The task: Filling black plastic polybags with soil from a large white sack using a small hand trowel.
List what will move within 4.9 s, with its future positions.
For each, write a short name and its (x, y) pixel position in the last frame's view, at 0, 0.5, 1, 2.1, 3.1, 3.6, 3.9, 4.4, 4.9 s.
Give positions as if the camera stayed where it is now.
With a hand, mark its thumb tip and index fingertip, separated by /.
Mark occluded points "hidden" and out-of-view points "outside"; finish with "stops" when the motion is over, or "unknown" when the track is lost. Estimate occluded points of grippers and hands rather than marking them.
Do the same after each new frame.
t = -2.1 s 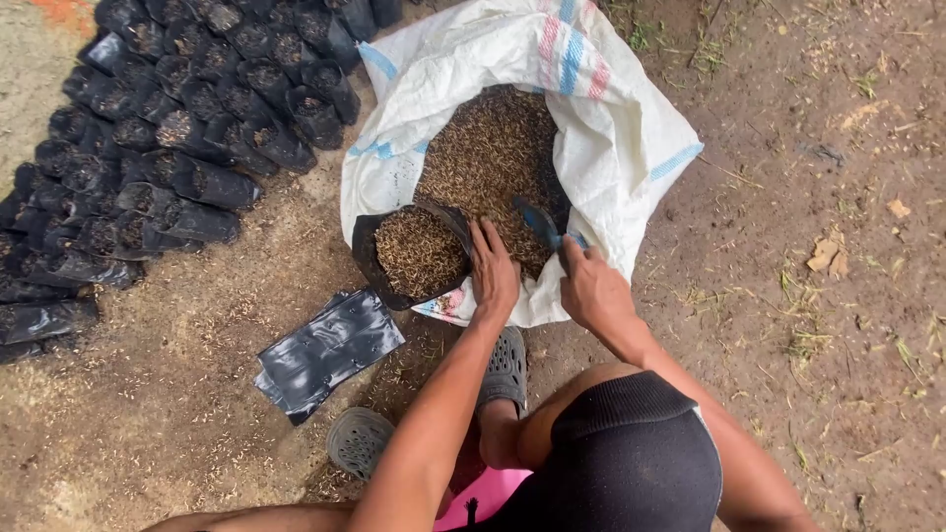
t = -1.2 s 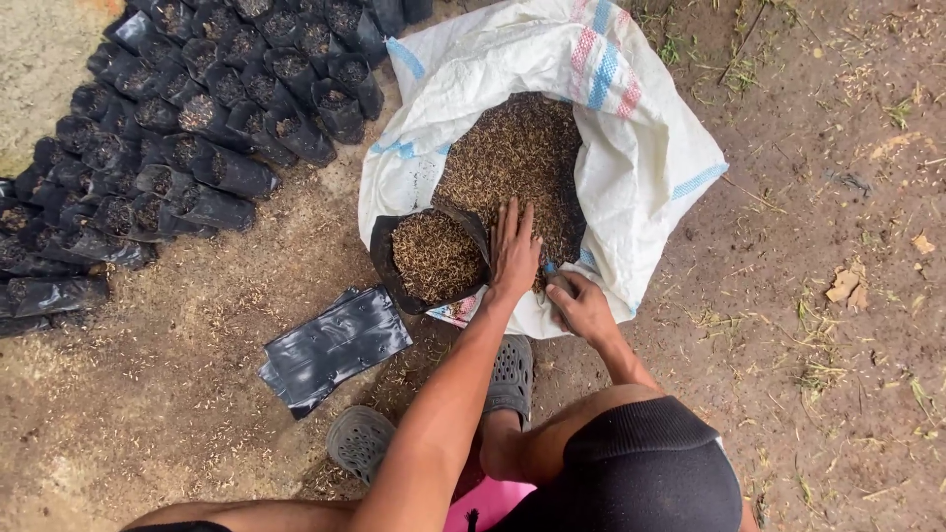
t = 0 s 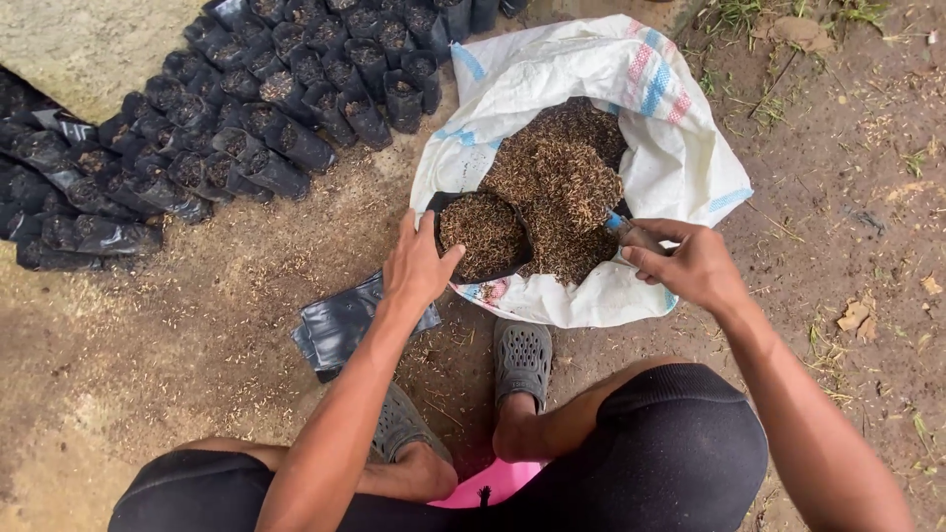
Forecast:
blue hand trowel: (610, 220) (579, 234) (577, 230) (570, 210) (563, 220) (527, 175) (550, 150) (585, 177) (593, 203)
open black polybag with soil: (480, 236) (486, 236) (491, 232) (513, 231) (488, 235) (488, 229) (493, 225) (483, 238) (498, 224)
left hand: (456, 251)/(431, 215) (456, 267)/(446, 199) (462, 265)/(459, 207) (491, 252)/(470, 185) (463, 254)/(442, 193) (465, 256)/(449, 199) (465, 251)/(445, 192) (456, 252)/(441, 203) (509, 211)/(506, 162)
right hand: (626, 258)/(633, 227) (605, 260)/(599, 228) (608, 249)/(596, 233) (609, 227)/(602, 215) (606, 260)/(604, 228) (535, 233)/(550, 202) (552, 219)/(565, 192) (582, 225)/(602, 213) (589, 244)/(606, 221)

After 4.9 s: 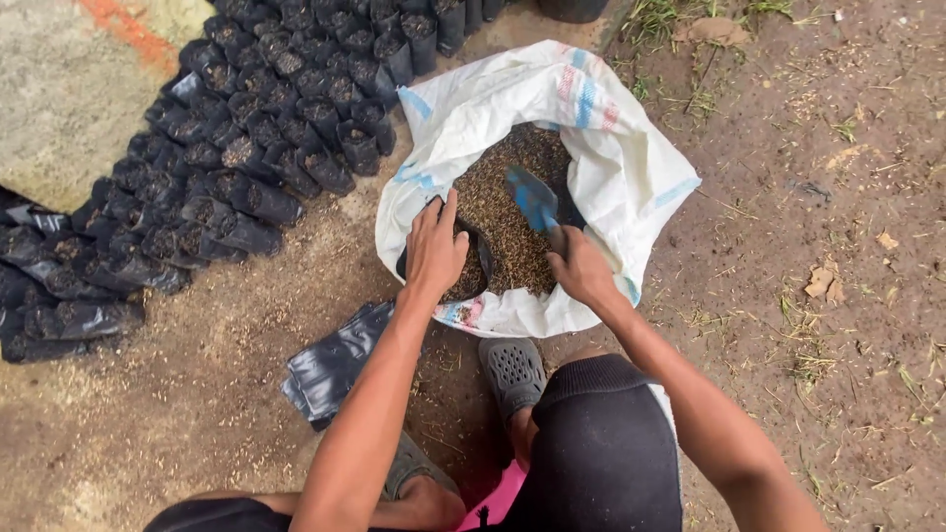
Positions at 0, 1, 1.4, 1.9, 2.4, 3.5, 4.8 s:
blue hand trowel: (544, 216) (541, 185) (528, 160) (578, 223) (548, 242) (549, 269) (556, 262)
left hand: (462, 235)/(452, 191) (451, 127)/(450, 98) (455, 121)/(451, 101) (523, 177)/(536, 157) (527, 246)/(498, 221) (523, 259)/(506, 234) (531, 237)/(511, 211)
right hand: (546, 255)/(559, 230) (543, 222)/(548, 197) (552, 197)/(543, 172) (572, 263)/(585, 239) (551, 280)/(559, 250) (554, 310)/(558, 281) (552, 293)/(561, 276)

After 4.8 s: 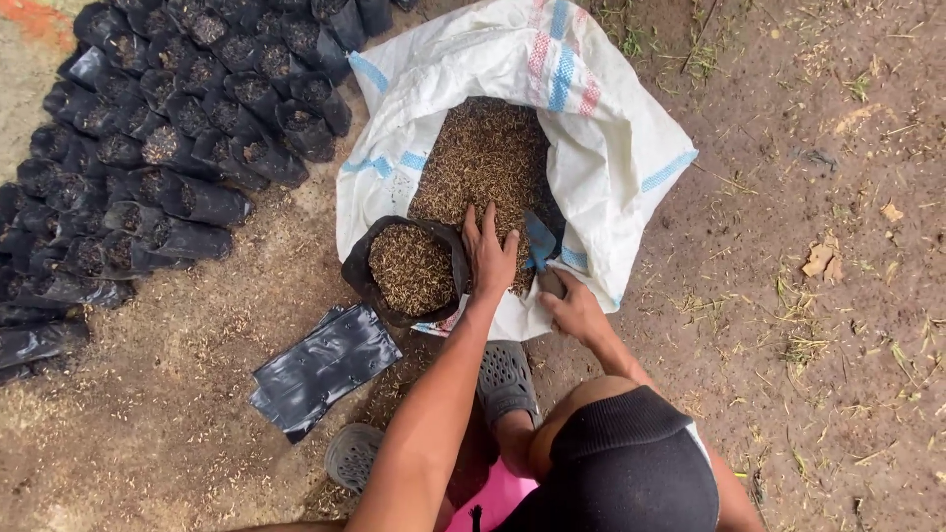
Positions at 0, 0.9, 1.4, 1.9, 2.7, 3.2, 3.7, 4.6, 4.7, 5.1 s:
blue hand trowel: (541, 257) (542, 259) (548, 250) (535, 258) (478, 280) (474, 275) (466, 281) (464, 262) (462, 268) (477, 252)
left hand: (512, 230)/(488, 200) (503, 252)/(483, 233) (518, 270)/(507, 246) (373, 313)/(355, 288) (385, 322)/(358, 267) (387, 320)/(362, 263) (388, 325)/(365, 264) (384, 332)/(359, 272) (385, 333)/(359, 271) (379, 321)/(351, 266)
right hand: (537, 294)/(547, 271) (546, 285)/(557, 267) (555, 277)/(569, 259) (558, 292)/(566, 259) (501, 300)/(504, 265) (496, 296)/(500, 258) (488, 306)/(493, 267) (514, 287)/(504, 252) (516, 289)/(501, 256) (535, 290)/(532, 246)

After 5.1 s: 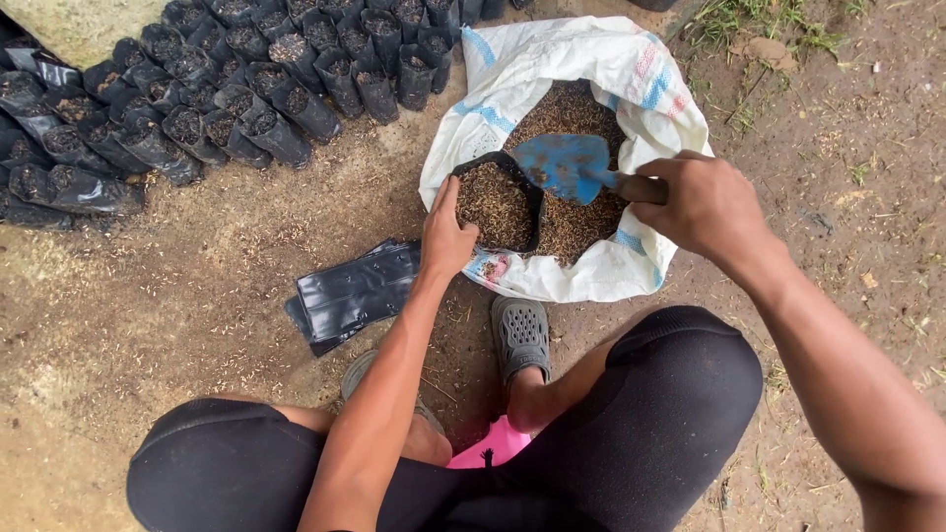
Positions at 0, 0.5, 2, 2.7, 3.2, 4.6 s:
blue hand trowel: (593, 173) (616, 190) (586, 226) (602, 205) (622, 191) (604, 192)
open black polybag with soil: (494, 204) (492, 202) (492, 202) (494, 206) (493, 210) (522, 204)
left hand: (468, 230)/(455, 177) (547, 251)/(567, 230) (597, 212)/(588, 184) (470, 197)/(467, 181) (463, 222)/(460, 168) (503, 218)/(494, 155)
right hand: (638, 210)/(638, 178) (618, 234)/(630, 216) (577, 255)/(585, 239) (601, 239)/(613, 221) (642, 225)/(642, 197) (639, 214)/(633, 188)

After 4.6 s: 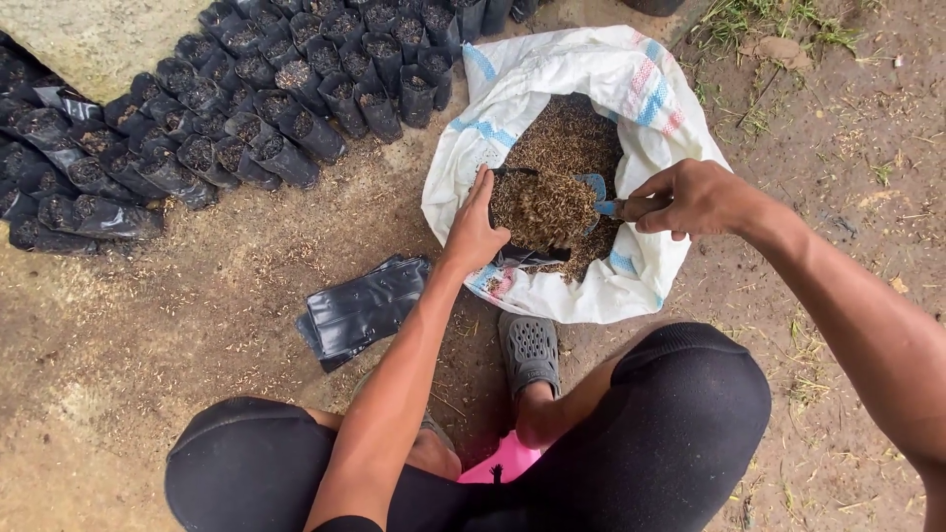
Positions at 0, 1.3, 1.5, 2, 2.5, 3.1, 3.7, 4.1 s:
blue hand trowel: (600, 205) (592, 208) (588, 204) (578, 216) (570, 199) (583, 237) (570, 218) (584, 219)
open black polybag with soil: (522, 217) (521, 220) (522, 220) (513, 221) (501, 222) (497, 224) stops
left hand: (501, 233)/(491, 171) (496, 241)/(484, 177) (497, 240)/(488, 178) (488, 242)/(478, 181) (476, 236)/(465, 180) (475, 233)/(475, 193) (477, 232)/(477, 196) (475, 231)/(458, 191)
right hand: (636, 228)/(630, 201) (635, 240)/(626, 209) (638, 242)/(624, 211) (633, 246)/(607, 219) (618, 227)/(599, 203) (578, 272)/(589, 256) (572, 245)/(578, 236) (586, 246)/(591, 234)

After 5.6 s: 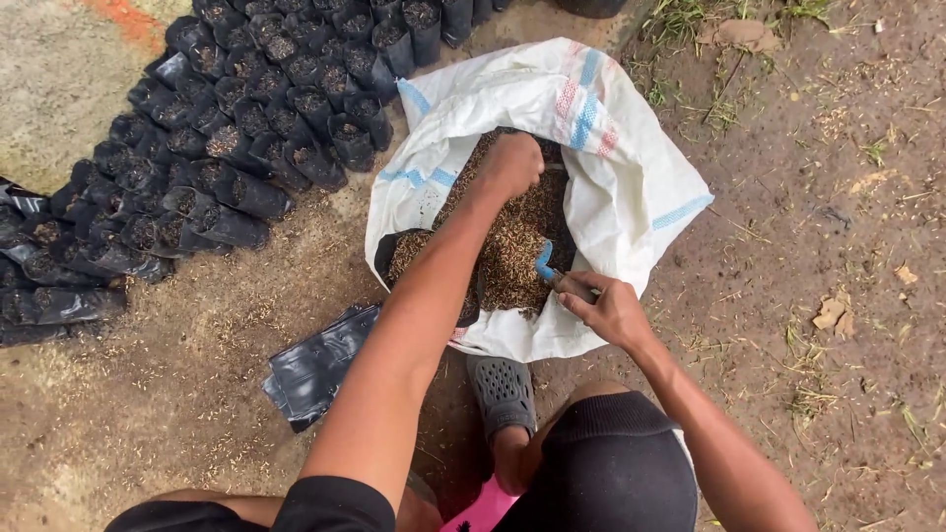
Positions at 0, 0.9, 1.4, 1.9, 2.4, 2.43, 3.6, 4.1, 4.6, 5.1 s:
blue hand trowel: (545, 266) (473, 338) (382, 371) (401, 347) (397, 347) (396, 347) (420, 352) stops
open black polybag with soil: (417, 266) (431, 279) (436, 279) (443, 280) (448, 277) (447, 277) (436, 280) (448, 276) (431, 276) (426, 285)
left hand: (541, 171)/(536, 183) (396, 307)/(384, 268) (400, 314)/(383, 258) (409, 314)/(393, 256) (410, 311)/(392, 252) (410, 311)/(392, 252) (393, 308)/(388, 262) (399, 306)/(392, 258) (428, 305)/(445, 287) (447, 323)/(452, 305)
right hand: (562, 299)/(566, 279) (576, 319)/(570, 288) (514, 315)/(522, 280) (518, 304)/(528, 268) (529, 305)/(533, 268) (530, 305)/(533, 269) (445, 280)/(459, 238) (495, 255)/(493, 229) (470, 272)/(466, 269) (464, 296)/(457, 293)

